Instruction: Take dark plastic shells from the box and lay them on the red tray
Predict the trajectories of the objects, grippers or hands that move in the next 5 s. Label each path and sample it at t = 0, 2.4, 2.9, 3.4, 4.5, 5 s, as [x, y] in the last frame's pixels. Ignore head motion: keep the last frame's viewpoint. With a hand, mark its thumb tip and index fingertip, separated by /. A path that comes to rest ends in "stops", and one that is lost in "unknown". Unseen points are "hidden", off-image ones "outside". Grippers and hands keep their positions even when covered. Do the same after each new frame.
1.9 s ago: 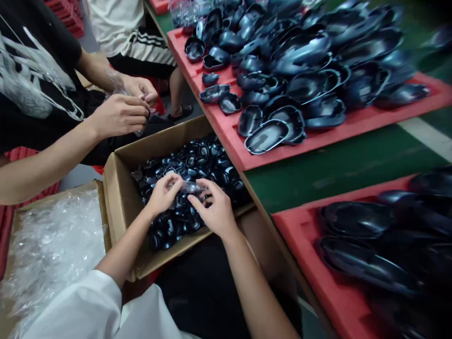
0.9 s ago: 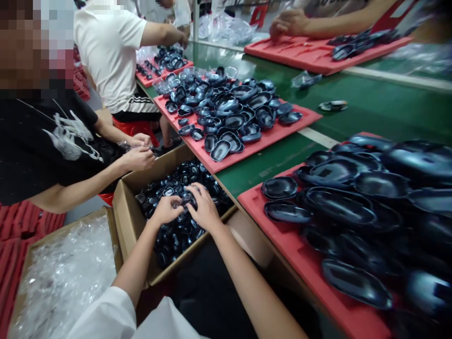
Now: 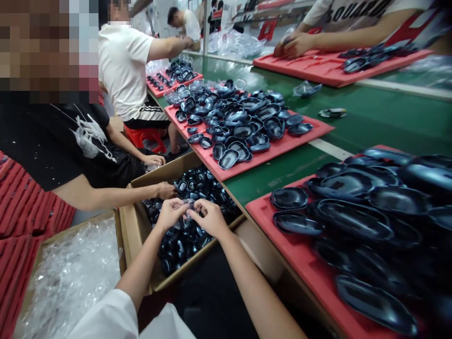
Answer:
left hand: [192, 205]/[186, 209] [230, 213]/[235, 210] unknown
right hand: [188, 208]/[196, 212] [239, 210]/[249, 230] [235, 205]/[241, 211] [234, 204]/[241, 210] [234, 205]/[238, 211] [233, 206]/[235, 211]

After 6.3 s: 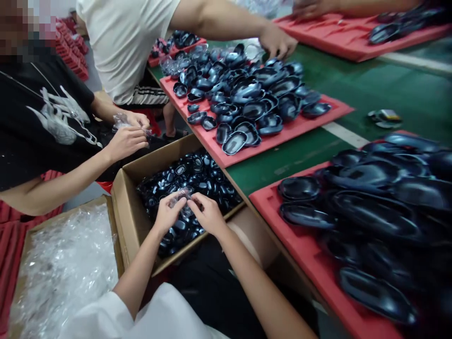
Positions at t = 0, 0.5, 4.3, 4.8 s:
dark plastic shell in clear wrapper: [184, 196] [188, 206] hidden hidden
right hand: [189, 201]/[192, 206] [194, 197]/[198, 207] [225, 174]/[223, 173] [217, 186]/[221, 180]

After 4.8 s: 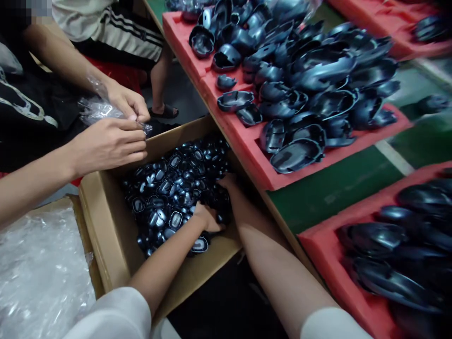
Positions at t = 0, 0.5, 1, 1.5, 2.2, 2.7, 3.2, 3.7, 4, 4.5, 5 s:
dark plastic shell: hidden hidden hidden [207, 199] [225, 223] [209, 211] [212, 202] hidden hidden hidden hidden
crumpled clear plastic wrappers: hidden hidden hidden [203, 201] [220, 221] [203, 208] [131, 303] [120, 279] [114, 273] stops
left hand: [229, 223]/[216, 220] [225, 226]/[214, 216] [224, 228]/[222, 213] [215, 211]/[206, 204] [233, 227]/[220, 206] [218, 215]/[198, 213] [127, 278]/[125, 272] [123, 258]/[121, 266] [122, 255]/[122, 265] [121, 255]/[125, 265] [118, 257]/[122, 267]
right hand: [214, 182]/[217, 175] [213, 195]/[214, 194] [213, 181]/[215, 181] [214, 203]/[211, 212] [240, 212]/[232, 218] [214, 207]/[204, 202] [216, 204]/[212, 194] [149, 253]/[137, 243] [163, 244]/[157, 234] [197, 202]/[196, 202] [187, 223]/[183, 225]

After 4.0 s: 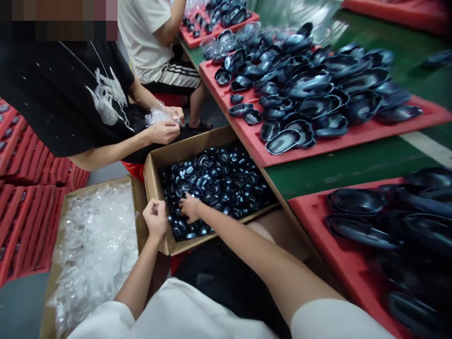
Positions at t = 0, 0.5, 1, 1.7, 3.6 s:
crumpled clear plastic wrappers: [157, 211] [156, 209] [156, 210] [156, 208] [178, 189]
left hand: [163, 201]/[161, 211] [163, 200]/[163, 210] [161, 199]/[161, 211] [165, 198]/[164, 209] [176, 175]/[176, 179]
right hand: [187, 225]/[183, 217] [220, 195]/[220, 196] [209, 212]/[206, 214] [187, 217]/[195, 218] [190, 206]/[186, 203]

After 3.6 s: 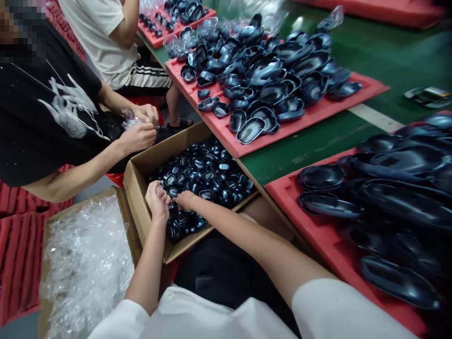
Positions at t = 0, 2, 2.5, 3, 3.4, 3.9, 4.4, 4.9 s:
crumpled clear plastic wrappers: [160, 193] hidden hidden hidden [194, 177] [156, 209] [151, 200] [151, 201]

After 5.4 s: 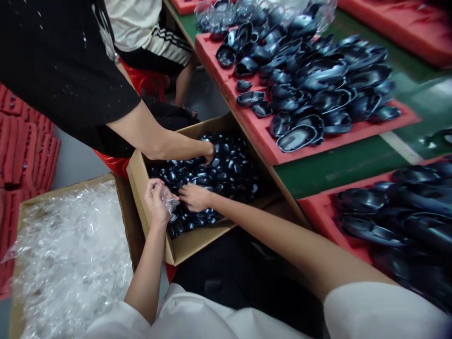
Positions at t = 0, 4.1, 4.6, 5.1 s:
crumpled clear plastic wrappers: [169, 200] [167, 215] stops
left hand: [162, 181]/[161, 186] [164, 205]/[162, 207] stops

